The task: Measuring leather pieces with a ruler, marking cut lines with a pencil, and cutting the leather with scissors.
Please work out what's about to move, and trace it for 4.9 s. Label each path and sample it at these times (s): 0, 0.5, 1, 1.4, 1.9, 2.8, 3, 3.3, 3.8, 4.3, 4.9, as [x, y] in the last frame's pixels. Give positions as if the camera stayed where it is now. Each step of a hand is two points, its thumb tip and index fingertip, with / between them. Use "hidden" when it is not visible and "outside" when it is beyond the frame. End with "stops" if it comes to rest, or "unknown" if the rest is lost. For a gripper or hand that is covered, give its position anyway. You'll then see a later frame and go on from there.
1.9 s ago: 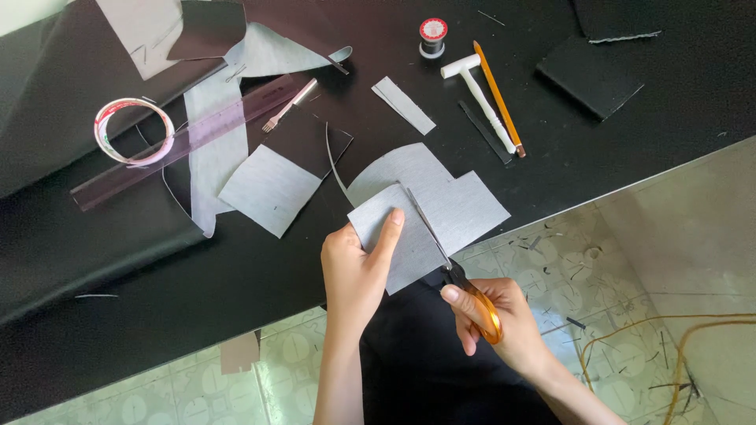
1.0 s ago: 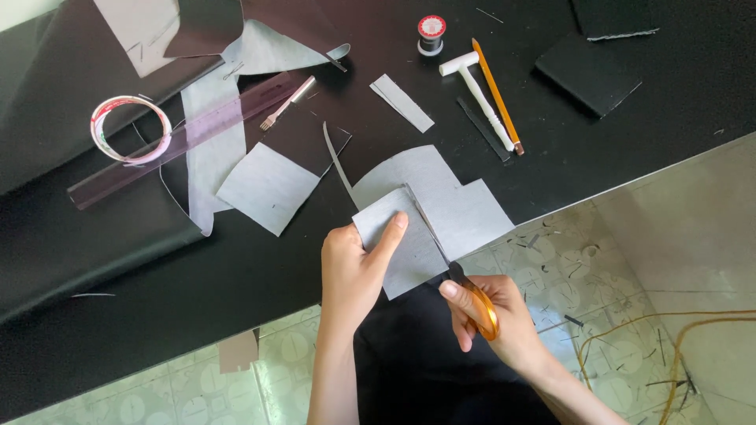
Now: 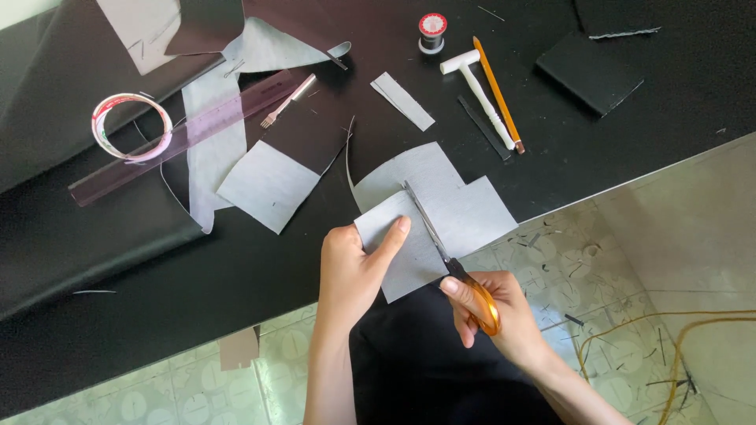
orange-handled scissors: [452, 267] [455, 267] [451, 258] [512, 139] [499, 133] [513, 118] stops
small leather rectangle, black with grey backing: [400, 246] [403, 244] [391, 241] [344, 209] [170, 221] [277, 190] [271, 191] [171, 133] [263, 64] [284, 80] [294, 60]
notched grey-backed leather sheet: [450, 201] [452, 197] [453, 182] stops
leather wallet panel with stitched black pocket: [286, 166] [286, 166] [286, 166] [286, 166] [286, 166] [301, 163] [292, 162] [183, 96] [259, 20] [267, 31] [281, 6]
left hand: [407, 223]/[373, 268] [409, 224]/[367, 269] [394, 218]/[358, 266] [328, 199]/[338, 194] [141, 222]/[146, 200] [288, 175]/[248, 144] [277, 170]/[252, 150] [139, 97]/[126, 90] [194, 26]/[203, 22] [232, 67]/[241, 47] [251, 55]/[260, 43]
right hand: [442, 281]/[469, 329] [442, 282]/[466, 333] [435, 282]/[450, 308] [528, 157]/[578, 167] [525, 127]/[533, 131] [325, 169]/[317, 145] [331, 159]/[318, 135] [324, 109]/[314, 82] [313, 51]/[302, 35] [293, 60]/[292, 47] [319, 17]/[306, 34]

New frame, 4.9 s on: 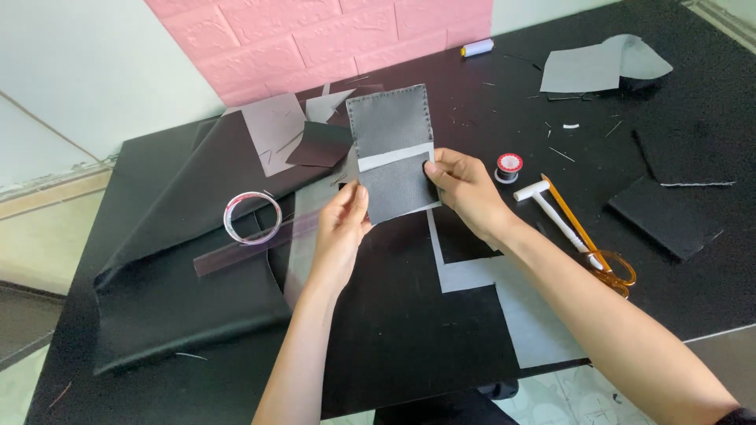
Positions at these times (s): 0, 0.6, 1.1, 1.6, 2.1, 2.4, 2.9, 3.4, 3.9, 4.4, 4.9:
left hand: [366, 187]/[369, 173] [360, 187]/[367, 170] [361, 190]/[366, 172] [362, 195]/[366, 179] [360, 197]/[363, 180] [363, 195]/[367, 177] [360, 196]/[366, 182] [380, 198]/[374, 174] stops
right hand: [421, 161]/[408, 171] [414, 170]/[401, 170] [406, 205]/[402, 168] [408, 208]/[402, 164] [408, 210]/[400, 168] [405, 193]/[402, 175] [411, 184]/[405, 178] [413, 178]/[406, 174] [415, 178]/[407, 173] [409, 190]/[402, 169] [407, 189]/[404, 168]

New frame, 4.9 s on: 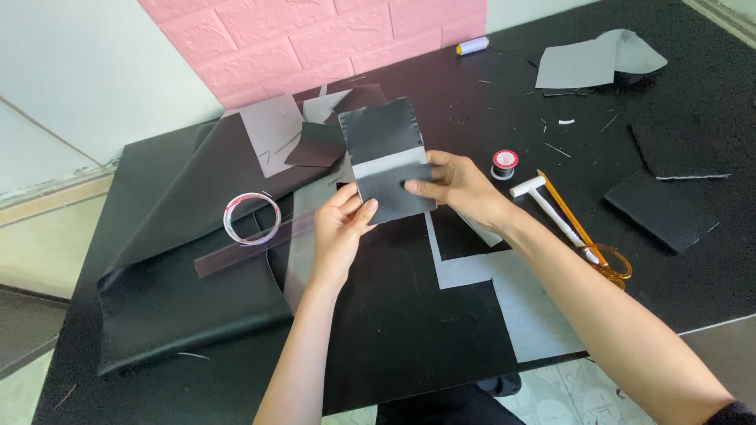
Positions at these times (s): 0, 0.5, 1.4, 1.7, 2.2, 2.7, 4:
right hand: [404, 188]/[402, 167] [408, 173]/[403, 163] [403, 178]/[399, 172] [407, 183]/[401, 175] [411, 186]/[405, 179] [414, 186]/[409, 179] [412, 177]/[407, 175]

